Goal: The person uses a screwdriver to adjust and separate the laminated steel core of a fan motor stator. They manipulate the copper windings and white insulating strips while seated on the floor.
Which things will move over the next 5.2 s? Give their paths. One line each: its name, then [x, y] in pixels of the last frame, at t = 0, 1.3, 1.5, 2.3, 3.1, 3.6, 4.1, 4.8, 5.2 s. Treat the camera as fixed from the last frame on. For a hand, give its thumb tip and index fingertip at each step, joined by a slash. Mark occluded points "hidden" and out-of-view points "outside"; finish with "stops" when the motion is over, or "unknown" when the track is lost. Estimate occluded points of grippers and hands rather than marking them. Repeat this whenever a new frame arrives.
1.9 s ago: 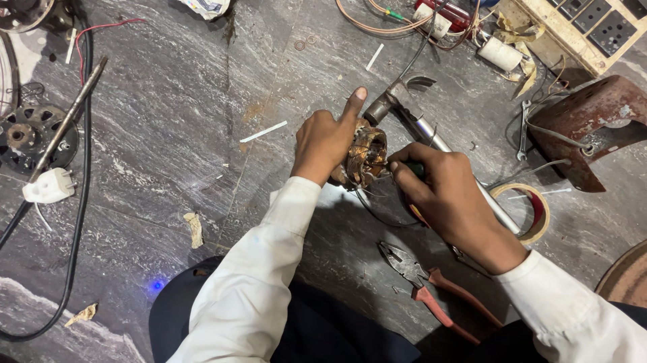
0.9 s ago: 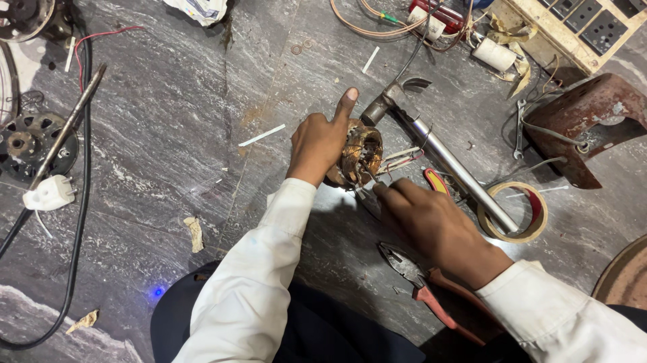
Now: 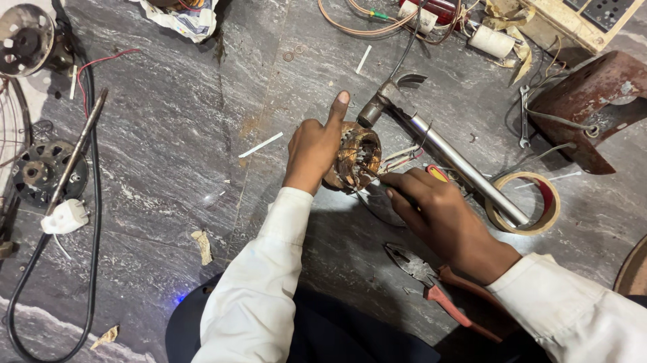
fan motor stator with copper windings: [353, 157] [353, 158] [354, 158] [353, 159] [352, 159] [350, 157] [351, 155] [355, 173] [354, 174]
green-handled screwdriver: [388, 182] [385, 189] [388, 184] [381, 187] [380, 186] [383, 179] [421, 198] hidden hidden
left hand: [346, 97]/[331, 143] [343, 98]/[327, 138] [345, 98]/[328, 141] [343, 98]/[323, 137] [343, 97]/[322, 138] [335, 96]/[327, 147] [337, 98]/[324, 139] [359, 110]/[338, 153] [359, 107]/[336, 153]
right hand: [390, 199]/[380, 179] [392, 218]/[383, 190] [388, 199]/[394, 187] [403, 203]/[377, 176] [403, 213]/[380, 180] [398, 207]/[381, 177] [429, 211]/[436, 202] [366, 178]/[373, 177] [374, 183]/[373, 176]

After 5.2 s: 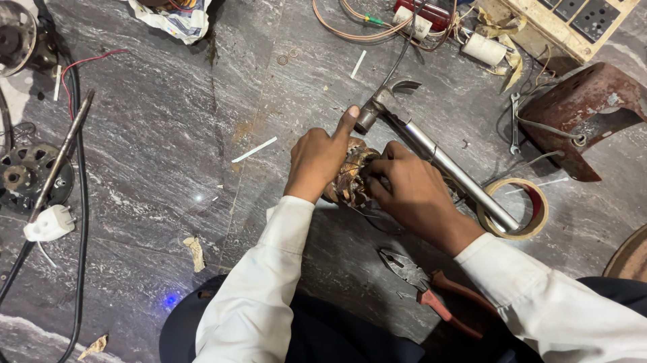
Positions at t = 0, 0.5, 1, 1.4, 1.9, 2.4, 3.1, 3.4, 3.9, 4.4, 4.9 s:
fan motor stator with copper windings: [353, 175] [355, 175] [352, 173] [347, 165] [346, 164] [351, 164] [350, 165] [347, 166] stops
left hand: [357, 109]/[334, 155] [361, 111]/[340, 161] [358, 110]/[334, 154] [335, 98]/[323, 152] [354, 150]/[336, 138] [368, 145]/[328, 153] [366, 146]/[328, 153] [365, 148]/[328, 154] [367, 146]/[329, 152] [363, 146]/[331, 158] [338, 139]/[329, 143]
right hand: [372, 184]/[371, 177] [367, 189]/[378, 189] [364, 187]/[373, 187] [367, 175]/[368, 172] [367, 161]/[369, 158] [372, 168]/[379, 166] [377, 167]/[379, 171] [378, 168]/[382, 174] [380, 170]/[384, 175] [374, 175]/[367, 168] [372, 172]/[367, 145]

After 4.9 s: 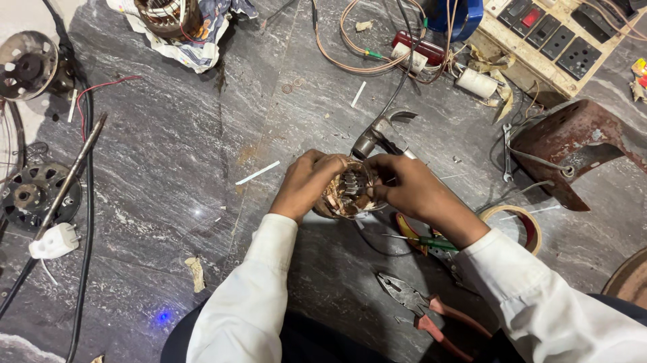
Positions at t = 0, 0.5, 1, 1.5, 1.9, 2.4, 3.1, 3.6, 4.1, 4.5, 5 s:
fan motor stator with copper windings: [345, 188] [327, 181] [330, 166] [355, 158] [372, 148] [376, 146] [371, 138] stops
left hand: [340, 161]/[331, 165] [310, 137]/[318, 145] [323, 142]/[347, 138] [290, 123]/[313, 128] [330, 145]/[337, 135] [371, 155]/[375, 141] [356, 140]/[360, 129] [359, 130]/[367, 127] [351, 130]/[365, 128] [351, 125]/[368, 130] [342, 116]/[357, 144]
right hand: [372, 192]/[366, 167] [372, 180]/[355, 160] [363, 169]/[358, 143] [380, 159]/[377, 126] [395, 153]/[395, 116] [398, 150]/[398, 114] [399, 149]/[402, 104] [405, 150]/[415, 95] [411, 143]/[417, 96] [415, 139]/[417, 95] [410, 154]/[418, 92]

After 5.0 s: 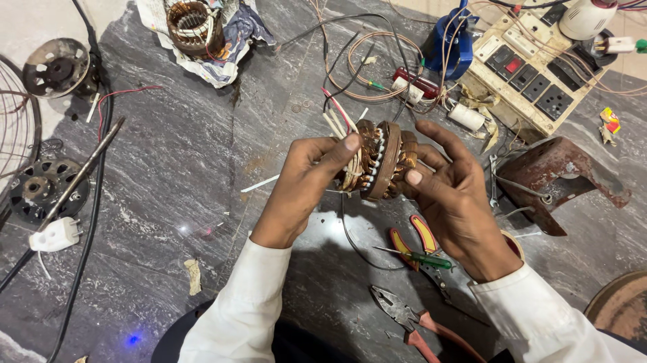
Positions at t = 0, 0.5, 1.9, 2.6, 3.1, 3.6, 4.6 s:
fan motor stator with copper windings: [379, 160] [384, 158] [398, 156] [366, 194] [360, 202] [361, 204] [368, 208]
left hand: [354, 138]/[363, 165] [373, 164]/[374, 157] [389, 175]/[389, 151] [358, 192]/[364, 188] [352, 198]/[351, 197] [353, 200]/[353, 201] [359, 210]/[355, 202]
right hand: [410, 175]/[417, 124] [412, 179]/[422, 125] [414, 176]/[430, 140] [383, 195]/[386, 169] [376, 203]/[381, 179] [377, 201]/[382, 179] [382, 207]/[378, 183]

